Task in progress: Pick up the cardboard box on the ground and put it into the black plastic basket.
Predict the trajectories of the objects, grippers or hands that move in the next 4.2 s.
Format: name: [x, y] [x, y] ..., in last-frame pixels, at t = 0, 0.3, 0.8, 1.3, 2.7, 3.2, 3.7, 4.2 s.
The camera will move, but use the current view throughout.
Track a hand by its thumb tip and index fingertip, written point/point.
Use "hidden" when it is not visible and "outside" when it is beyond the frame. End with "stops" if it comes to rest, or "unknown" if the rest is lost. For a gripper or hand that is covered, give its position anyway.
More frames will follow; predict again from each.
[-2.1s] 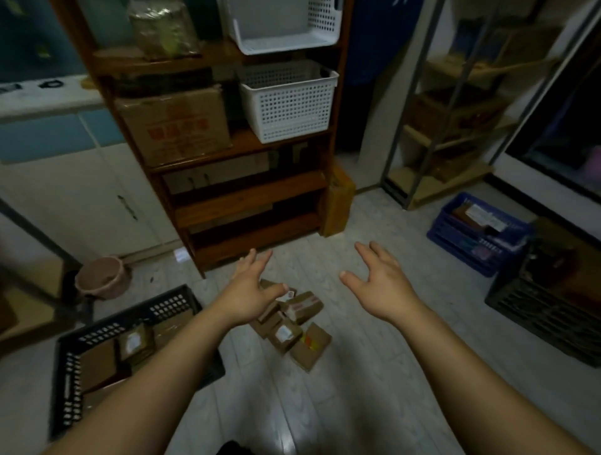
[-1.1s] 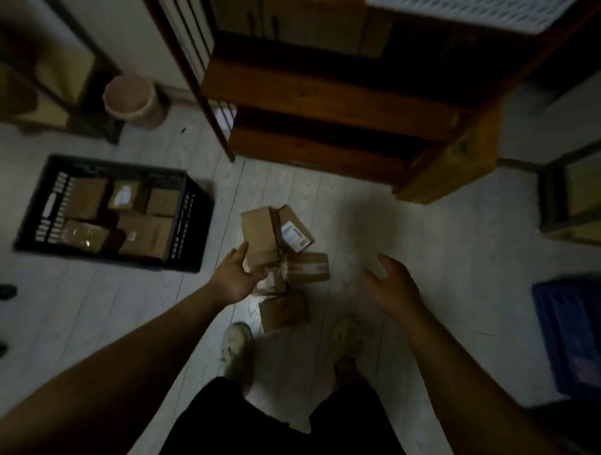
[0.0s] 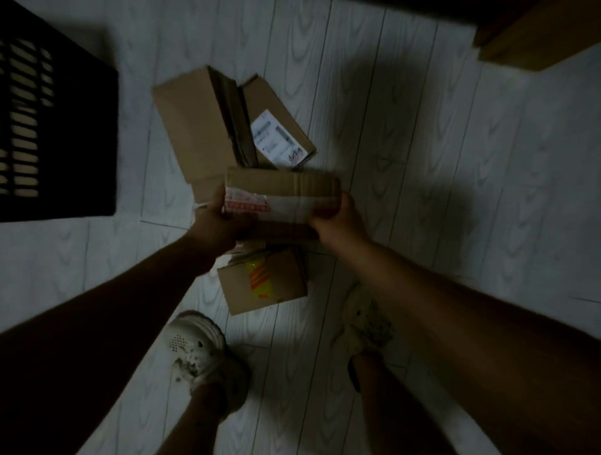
cardboard box with white and red tape: [282, 202] [92, 167] hidden hidden hidden hidden hidden outside
left hand: [253, 220]/[243, 193] outside unknown
right hand: [303, 212]/[340, 189] [177, 194]/[315, 77] unknown

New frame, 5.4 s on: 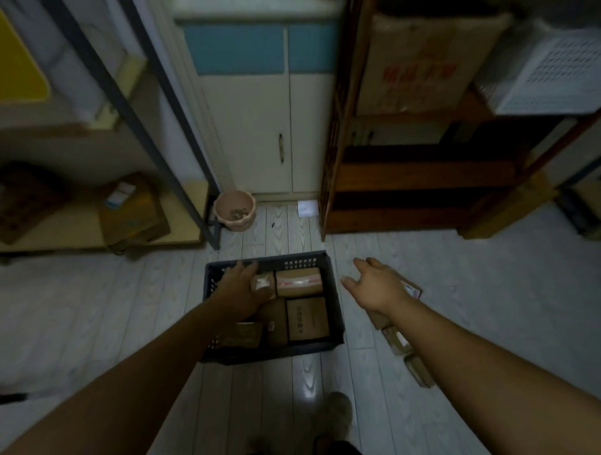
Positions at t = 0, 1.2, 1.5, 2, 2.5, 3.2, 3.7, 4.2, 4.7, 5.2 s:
cardboard box with yellow tape: [420, 370] [420, 370] [420, 370] [420, 370] [420, 370] [430, 358] [439, 352] [555, 358] outside outside
left hand: [273, 291]/[255, 260] outside outside outside [557, 350]/[514, 335] [427, 357]/[403, 357] [433, 350]/[423, 352] [544, 361]/[521, 356] outside unknown
right hand: [341, 273]/[356, 255] outside outside outside outside [440, 352]/[440, 333] [449, 339]/[447, 330] [593, 337]/[568, 319] outside outside

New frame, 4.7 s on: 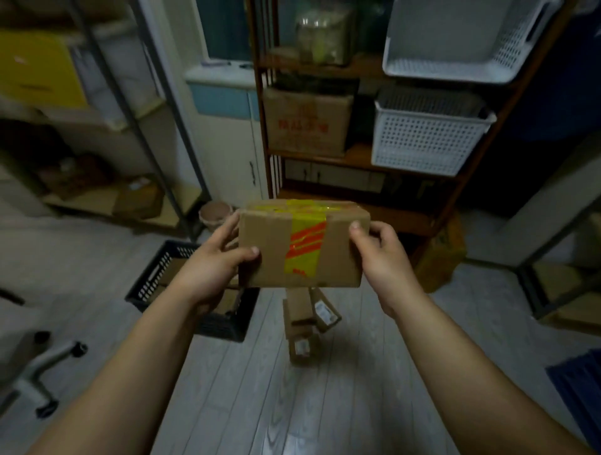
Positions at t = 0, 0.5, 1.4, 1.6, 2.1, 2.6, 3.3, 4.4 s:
cardboard box with yellow tape: [302, 244] [249, 200] [116, 171] [128, 168] [133, 174] [185, 240] [221, 282] [221, 284]
left hand: [257, 247]/[243, 208] [187, 215]/[162, 170] [78, 179]/[71, 156] [96, 173]/[89, 156] [116, 177]/[115, 160] [170, 241]/[178, 231] [208, 285]/[212, 272] [148, 231]/[157, 221]
right hand: [353, 221]/[355, 221] [302, 206]/[322, 163] [143, 174]/[160, 151] [150, 170]/[167, 155] [148, 182]/[159, 167] [188, 246]/[209, 232] [217, 292]/[235, 278] [194, 235]/[211, 232]

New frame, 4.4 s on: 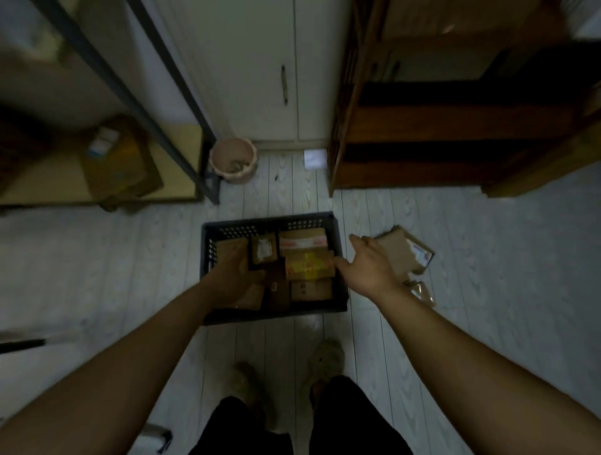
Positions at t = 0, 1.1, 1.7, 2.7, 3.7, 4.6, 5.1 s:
cardboard box with torn white label: [421, 293] [421, 293] [421, 293] [421, 293] [436, 305] outside [516, 310]
left hand: [260, 272]/[254, 242] outside outside [467, 278]/[437, 266] [430, 305]/[424, 301] outside [541, 403]/[437, 299]
right hand: [336, 254]/[348, 234] outside outside [512, 262]/[502, 249] [447, 301]/[443, 287] outside [596, 414]/outside

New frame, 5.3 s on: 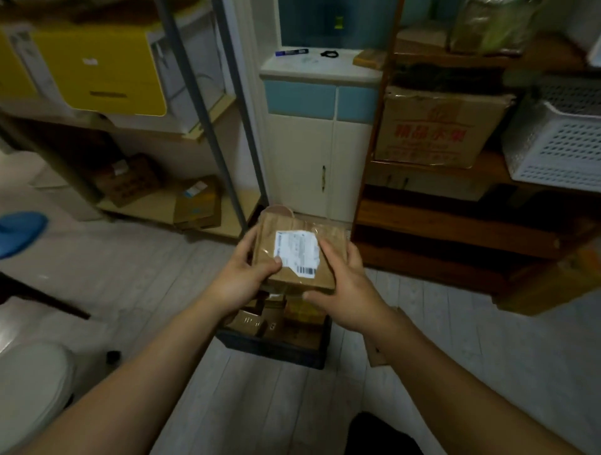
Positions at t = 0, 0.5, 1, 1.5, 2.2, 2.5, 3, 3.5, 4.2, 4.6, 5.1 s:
cardboard box with torn white label: [299, 253] [292, 255] [291, 313] [298, 327] [301, 332] stops
left hand: [281, 259]/[262, 218] [279, 249]/[279, 238] [283, 305]/[284, 302] [289, 326]/[284, 315] [284, 329]/[285, 317] [271, 303]/[271, 291] [294, 289]/[292, 257] [465, 334]/[442, 282] [443, 283]/[422, 257] [404, 304]/[386, 289] [388, 329]/[378, 317]
right hand: [300, 294]/[321, 230] [289, 273]/[306, 236] [286, 322]/[293, 307] [295, 336]/[303, 314] [305, 336]/[310, 330] [308, 311]/[307, 317] [344, 310]/[368, 293] [539, 393]/[562, 365] [530, 310]/[538, 291] [441, 302]/[444, 290] [404, 328]/[404, 320]

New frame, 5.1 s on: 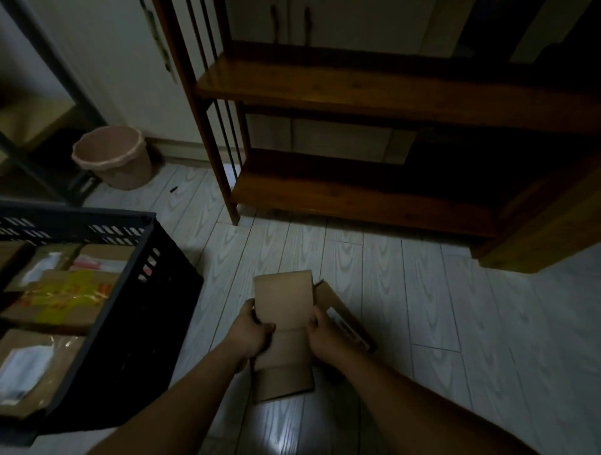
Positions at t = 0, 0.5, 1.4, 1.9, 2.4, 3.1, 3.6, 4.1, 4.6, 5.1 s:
plain cardboard box: [284, 317] hidden hidden hidden hidden outside outside outside outside outside

